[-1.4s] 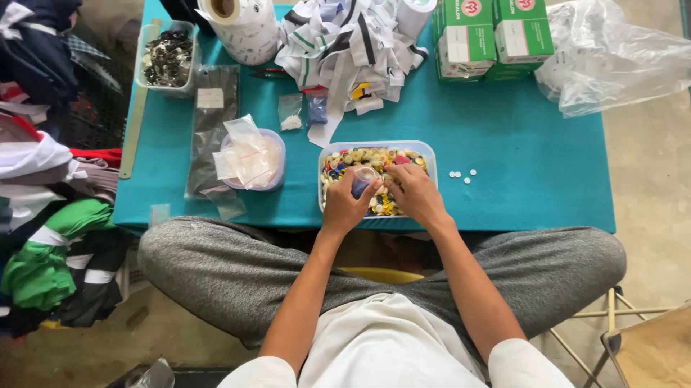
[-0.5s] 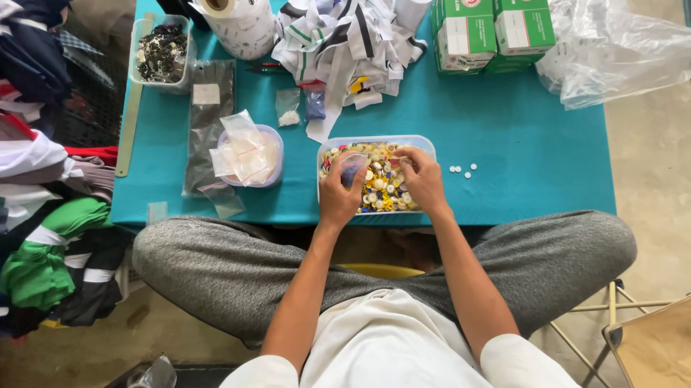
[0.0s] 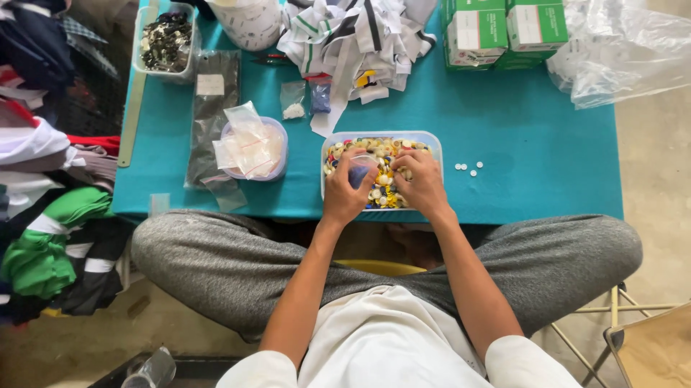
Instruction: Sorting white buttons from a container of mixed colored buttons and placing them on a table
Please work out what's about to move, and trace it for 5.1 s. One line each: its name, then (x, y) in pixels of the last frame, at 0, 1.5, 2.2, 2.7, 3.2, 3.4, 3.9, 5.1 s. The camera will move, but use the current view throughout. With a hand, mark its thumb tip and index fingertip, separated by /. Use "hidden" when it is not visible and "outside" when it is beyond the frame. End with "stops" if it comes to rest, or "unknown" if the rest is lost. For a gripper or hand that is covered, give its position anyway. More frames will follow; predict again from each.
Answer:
small clear zip bag of blue buttons: (361, 171) (353, 163) (355, 165) (356, 168) (357, 169) (364, 176) (373, 180) (353, 161)
left hand: (380, 169)/(366, 150) (367, 163)/(355, 148) (376, 167)/(358, 155) (376, 167)/(361, 155) (374, 168)/(363, 152) (386, 177)/(372, 160) (392, 186)/(382, 169) (368, 167)/(351, 159)
right hand: (396, 173)/(393, 169) (387, 182)/(382, 177) (399, 163)/(395, 146) (401, 158)/(401, 148) (404, 167)/(396, 147) (407, 167)/(399, 148) (388, 171)/(383, 163) (388, 166)/(384, 150)

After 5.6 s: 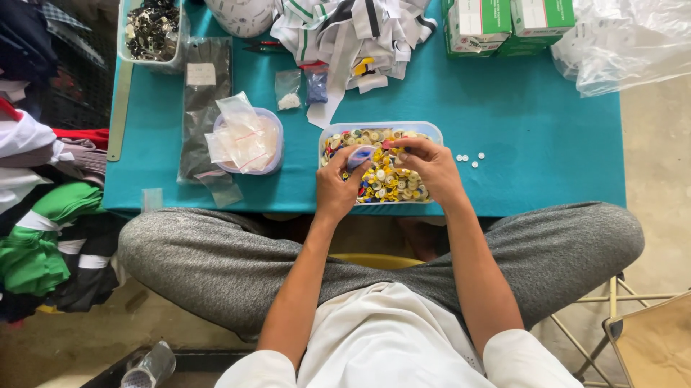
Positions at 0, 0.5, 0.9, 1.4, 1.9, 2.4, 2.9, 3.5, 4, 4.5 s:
small clear zip bag of blue buttons: (360, 158) (361, 158) (362, 160) (369, 167) (371, 171) (362, 155) (358, 154) (361, 156) (362, 165) (370, 170)
left hand: (371, 162)/(362, 149) (372, 163)/(364, 154) (373, 162)/(364, 160) (390, 169)/(382, 157) (391, 176)/(384, 160) (376, 159)/(368, 142) (370, 160)/(361, 150) (371, 157)/(363, 146) (383, 168)/(370, 146) (388, 174)/(380, 161)
right hand: (398, 154)/(394, 139) (403, 152)/(400, 139) (409, 147)/(400, 142) (417, 143)/(409, 161) (410, 140)/(411, 174) (388, 186)/(388, 159) (399, 161)/(392, 145) (393, 189)/(391, 181) (403, 170)/(402, 162) (402, 158)/(401, 150)

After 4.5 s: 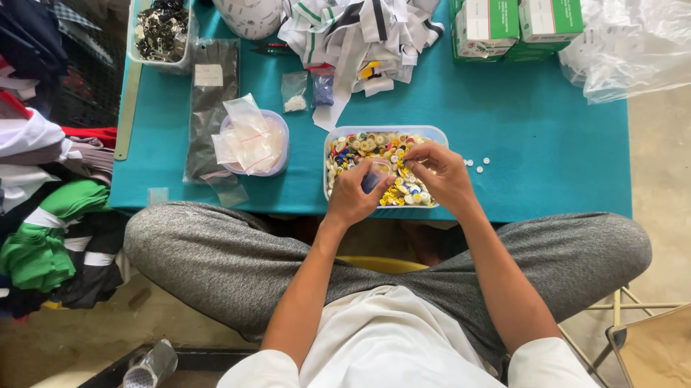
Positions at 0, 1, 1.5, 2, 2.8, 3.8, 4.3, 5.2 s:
small clear zip bag of blue buttons: (375, 176) (387, 168) (390, 169) (388, 169) (388, 173) (388, 176) (382, 174) (366, 171)
left hand: (392, 180)/(385, 166) (399, 189)/(392, 174) (401, 189)/(389, 182) (398, 179)/(394, 173) (398, 187)/(389, 179) (404, 194)/(398, 176) (402, 189)/(396, 163) (389, 172)/(376, 165)
right hand: (406, 164)/(405, 156) (406, 174)/(402, 169) (404, 173)/(399, 165) (398, 172)/(391, 164) (400, 173)/(390, 165) (402, 173)/(394, 164) (399, 172)/(390, 165) (411, 178)/(404, 173)

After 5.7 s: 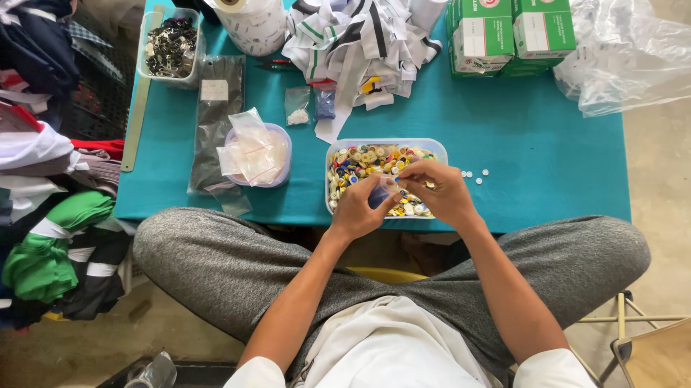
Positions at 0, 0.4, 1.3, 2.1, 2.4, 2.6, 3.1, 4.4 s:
small clear zip bag of blue buttons: (381, 192) (375, 185) (369, 180) (369, 182) (368, 181) (359, 178) (362, 179) (364, 173)
left hand: (402, 198)/(392, 184) (397, 189)/(386, 182) (392, 182)/(379, 174) (391, 184)/(381, 175) (390, 184)/(380, 175) (380, 173)/(372, 170) (383, 176)/(373, 171) (384, 181)/(366, 169)
right hand: (401, 185)/(401, 174) (416, 172)/(408, 163) (407, 184)/(405, 178) (415, 177)/(410, 165) (416, 172)/(410, 162) (403, 176)/(390, 165) (401, 174)/(402, 170) (375, 204)/(376, 194)

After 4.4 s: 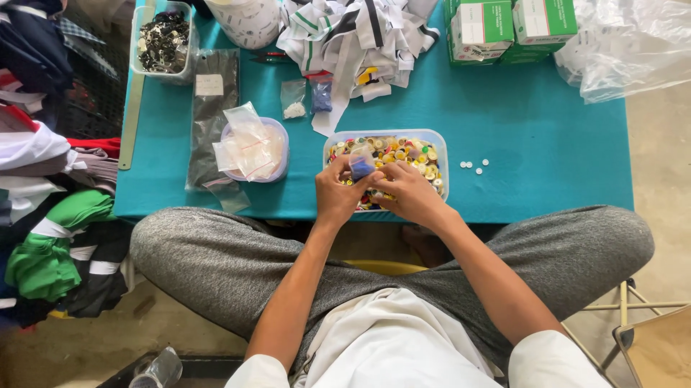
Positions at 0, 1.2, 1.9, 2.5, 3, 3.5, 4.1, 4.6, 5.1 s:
small clear zip bag of blue buttons: (361, 165) (369, 174) (378, 183) (355, 160) (351, 158) (350, 160) (363, 170) stops
left hand: (381, 173)/(363, 161) (388, 175)/(379, 165) (395, 178)/(390, 179) (370, 163)/(360, 141) (364, 163)/(353, 152) (362, 160)/(360, 151) (379, 164)/(377, 163) (380, 166)/(372, 167) (377, 165)/(366, 172)
right hand: (373, 196)/(373, 186) (405, 168)/(405, 162) (401, 171)/(398, 163) (377, 184)/(368, 172) (394, 183)/(389, 175) (410, 157)/(402, 152) (397, 178)/(398, 175) (405, 181)/(408, 182) (394, 182)/(395, 173)

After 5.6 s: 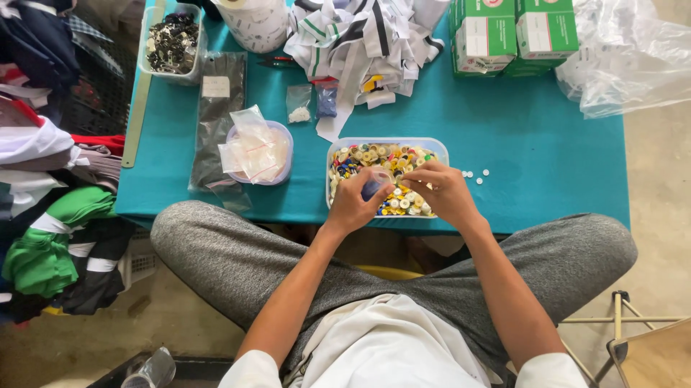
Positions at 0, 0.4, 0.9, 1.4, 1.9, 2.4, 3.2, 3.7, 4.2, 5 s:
small clear zip bag of blue buttons: (375, 184) (385, 191) (378, 176) (372, 176) (365, 176) (368, 177) (362, 177) (378, 189) (353, 177) (352, 180)
left hand: (398, 186)/(386, 179) (400, 199)/(397, 186) (393, 189)/(384, 169) (387, 183)/(378, 171) (384, 175)/(379, 173) (383, 177)/(376, 175) (380, 171)/(368, 160) (400, 192)/(388, 183) (358, 166)/(363, 164) (341, 165)/(346, 156)
right hand: (405, 183)/(403, 181) (403, 185)/(397, 182) (393, 197)/(392, 177) (404, 179)/(398, 163) (416, 165)/(408, 153) (414, 172)/(406, 158) (379, 208)/(380, 202) (405, 178)/(403, 171) (401, 182)/(394, 177) (367, 198)/(366, 189)

